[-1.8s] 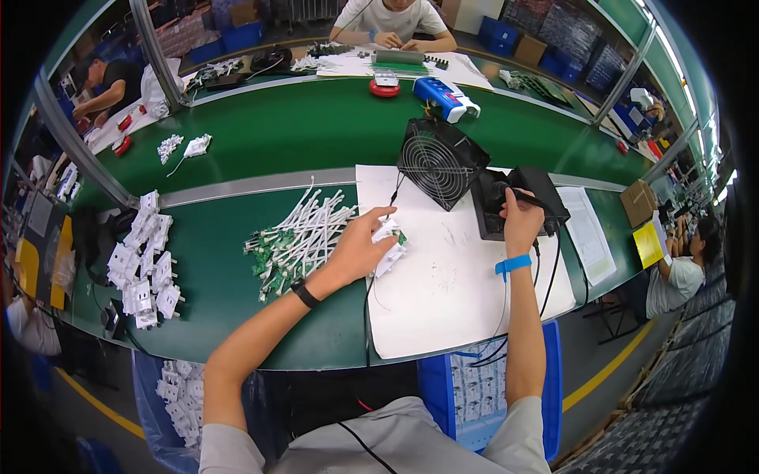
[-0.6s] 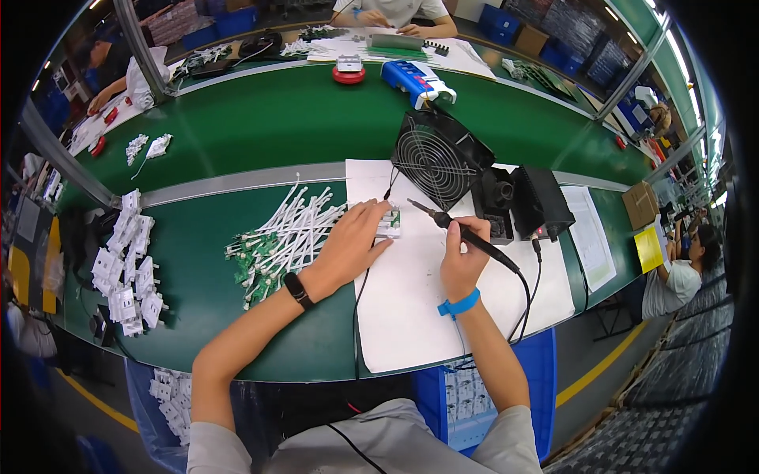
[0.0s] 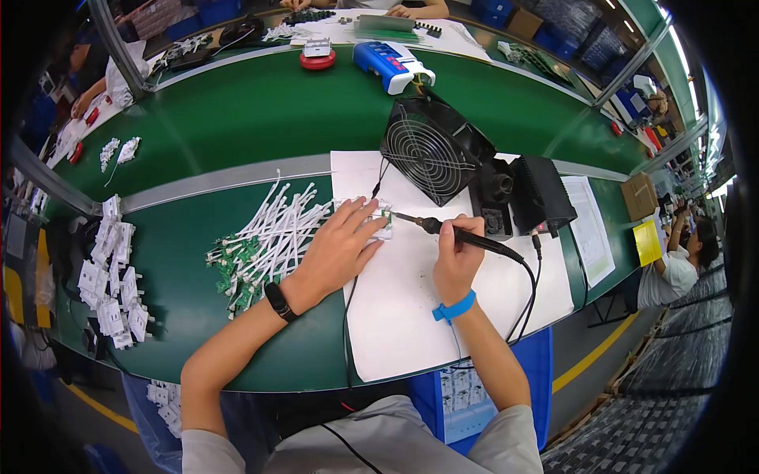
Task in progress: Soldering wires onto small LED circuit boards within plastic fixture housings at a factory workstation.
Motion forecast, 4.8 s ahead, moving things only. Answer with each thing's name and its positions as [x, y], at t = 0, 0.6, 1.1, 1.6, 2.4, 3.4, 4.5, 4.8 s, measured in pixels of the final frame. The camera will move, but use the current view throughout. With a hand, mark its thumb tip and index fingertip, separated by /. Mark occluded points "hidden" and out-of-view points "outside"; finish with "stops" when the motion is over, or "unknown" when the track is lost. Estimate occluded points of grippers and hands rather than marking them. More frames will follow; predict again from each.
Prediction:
black soldering iron: [453, 232] [455, 233] [467, 244] [459, 245] [480, 232] [453, 238] [458, 248] [455, 245]
white plastic housing with wired circuit board: [372, 220] [371, 221] [373, 218] [373, 219] [407, 215] [401, 220] stops
left hand: [377, 242]/[382, 220] [375, 241]/[381, 219] [359, 236]/[372, 219] [358, 236]/[370, 217] [396, 237]/[396, 220] [402, 250]/[398, 226] stops
right hand: [440, 223]/[448, 226] [443, 226]/[452, 230] [436, 235]/[447, 240] [426, 237]/[440, 240] [454, 226]/[469, 229] [449, 234]/[463, 243] [464, 247]/[475, 257] [457, 245]/[468, 254]

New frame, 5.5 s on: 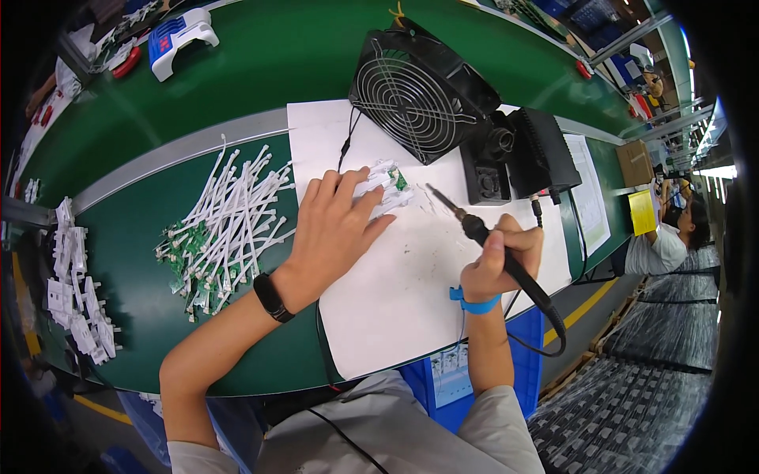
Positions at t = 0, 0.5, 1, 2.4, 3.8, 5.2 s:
black soldering iron: [493, 245] [567, 196] [537, 155] [537, 170] stops
white plastic housing with wired circuit board: [385, 187] [395, 196] [429, 222] [24, 205] stops
white plastic housing: hidden hidden hidden [58, 244] [57, 234] [162, 289]
white wire with green circuit board: hidden hidden hidden hidden [261, 235] [256, 294]
left hand: [380, 220]/[375, 194] [381, 219]/[382, 197] [393, 235]/[399, 215] [154, 154]/[122, 125] [75, 234]/[52, 216] [183, 259]/[173, 247]
right hand: [492, 227]/[499, 243] [567, 177]/[565, 190] [513, 135]/[516, 142] [414, 299]/[402, 303] [235, 211]/[216, 202] [210, 233]/[215, 217]

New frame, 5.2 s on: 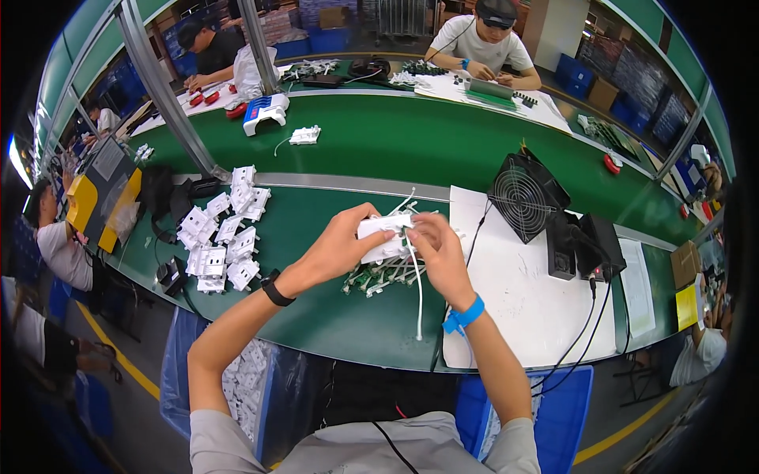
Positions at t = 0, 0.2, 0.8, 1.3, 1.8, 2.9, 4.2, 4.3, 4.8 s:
black soldering iron: [589, 244] [589, 244] [589, 244] [589, 244] [589, 241] [551, 277] [550, 284] [549, 284] [559, 285]
white plastic housing: [384, 237] [389, 246] [482, 214] [489, 258] [497, 259] [492, 263] [493, 261] stops
white wire with green circuit board: [417, 278] [420, 283] [496, 240] [474, 295] [457, 243] hidden hidden hidden hidden
left hand: [392, 234]/[377, 230] [405, 246]/[398, 235] [488, 214]/[477, 210] [495, 260]/[485, 237] [499, 262]/[496, 241] [477, 283]/[496, 266] [470, 273]/[493, 264] [470, 274]/[492, 264] [477, 275]/[491, 263]
right hand: [410, 230]/[411, 225] [416, 241]/[415, 234] [501, 237]/[499, 233] [559, 260]/[564, 260] [581, 234]/[584, 235] [546, 274]/[549, 276] [535, 286]/[541, 287] [535, 285]/[541, 286] [550, 284]/[555, 287]

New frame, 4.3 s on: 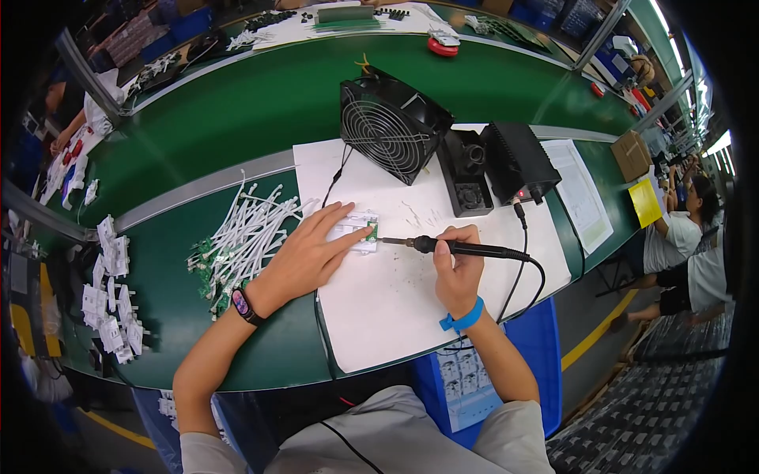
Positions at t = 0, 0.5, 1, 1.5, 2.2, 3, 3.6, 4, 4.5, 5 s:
black soldering iron: [445, 246] [463, 242] [470, 234] [462, 237] [436, 241] [449, 237] [463, 222] [457, 230] [475, 220] [454, 245]
white plastic housing: [358, 233] [361, 226] [369, 234] [379, 234] [377, 235] [390, 221] [386, 219] [386, 218] [371, 216] [368, 231]
left hand: [343, 250]/[368, 230] [352, 248]/[365, 228] [358, 263]/[365, 234] [377, 265]/[378, 235] [388, 266]/[380, 236] [399, 254]/[387, 223] [393, 252]/[385, 221] [391, 251]/[384, 226] [380, 248]/[374, 230] [373, 262]/[366, 238]
right hand: [433, 242]/[442, 240] [455, 234]/[463, 235] [468, 225]/[474, 226] [465, 228]/[470, 232] [435, 239]/[442, 239] [449, 221]/[455, 225] [468, 209]/[468, 213] [453, 216]/[459, 214] [465, 205]/[467, 205] [450, 237]/[454, 235]

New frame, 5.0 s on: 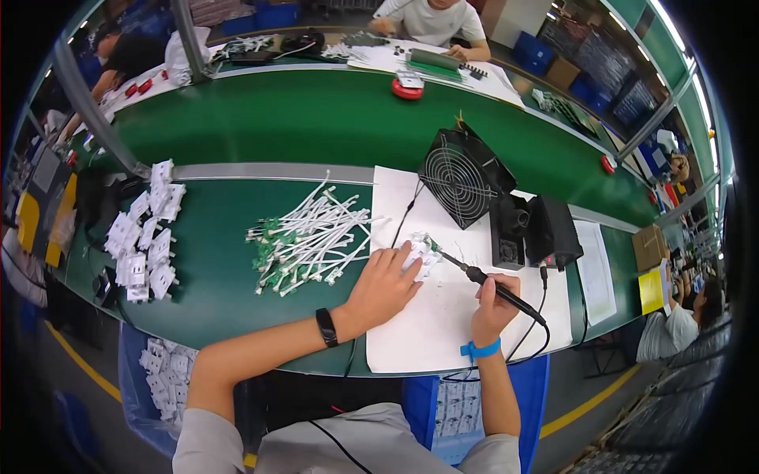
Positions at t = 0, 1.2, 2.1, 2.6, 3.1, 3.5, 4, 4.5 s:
black soldering iron: [490, 283] [556, 266] hidden hidden hidden [537, 235] stops
white plastic housing: [420, 255] [418, 249] [381, 323] [247, 468] outside [97, 239] [75, 209] [75, 209]
left hand: [416, 283]/[417, 260] [415, 285]/[417, 260] [432, 268]/[432, 251] [404, 255]/[396, 226] [363, 243]/[350, 211] [259, 148]/[229, 130] [212, 189]/[195, 175] [162, 234]/[158, 230]
right hand: [486, 277]/[489, 276] [556, 258]/[555, 260] [503, 233]/[505, 240] [481, 240]/[489, 220] [494, 229]/[488, 225] [489, 243]/[485, 269] [494, 254]/[491, 279] [283, 268]/[274, 255]

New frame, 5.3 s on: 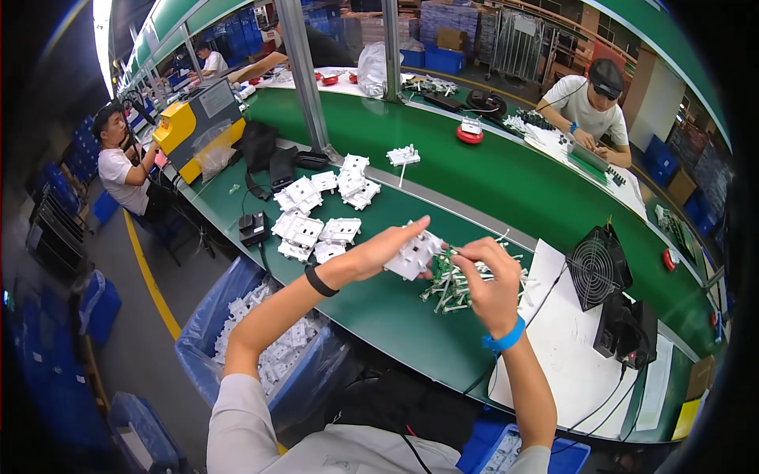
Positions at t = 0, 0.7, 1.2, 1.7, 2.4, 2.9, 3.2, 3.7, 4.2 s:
black soldering iron: [632, 333] [632, 333] [632, 333] [632, 333] [637, 330] [645, 343] [618, 339] [601, 344] [600, 345]
white plastic housing: [414, 254] [436, 280] [469, 276] [513, 258] [541, 342] [556, 317] stops
white wire with green circuit board: [458, 252] [463, 264] [488, 247] [531, 271] [500, 355] [530, 286] stops
left hand: [422, 213]/[437, 248] [448, 237]/[447, 283] [499, 250]/[477, 279] [524, 248]/[514, 252] [551, 341]/[545, 332] [561, 326]/[560, 302] [548, 328]/[566, 305] [545, 325]/[564, 315] [542, 322]/[564, 313]
right hand: [459, 258]/[462, 251] [462, 277]/[468, 271] [489, 263]/[493, 245] [528, 283]/[529, 276] [623, 323]/[626, 330] [647, 331]/[644, 337] [617, 333]/[617, 334] [600, 340]/[600, 343] [598, 340]/[599, 346]

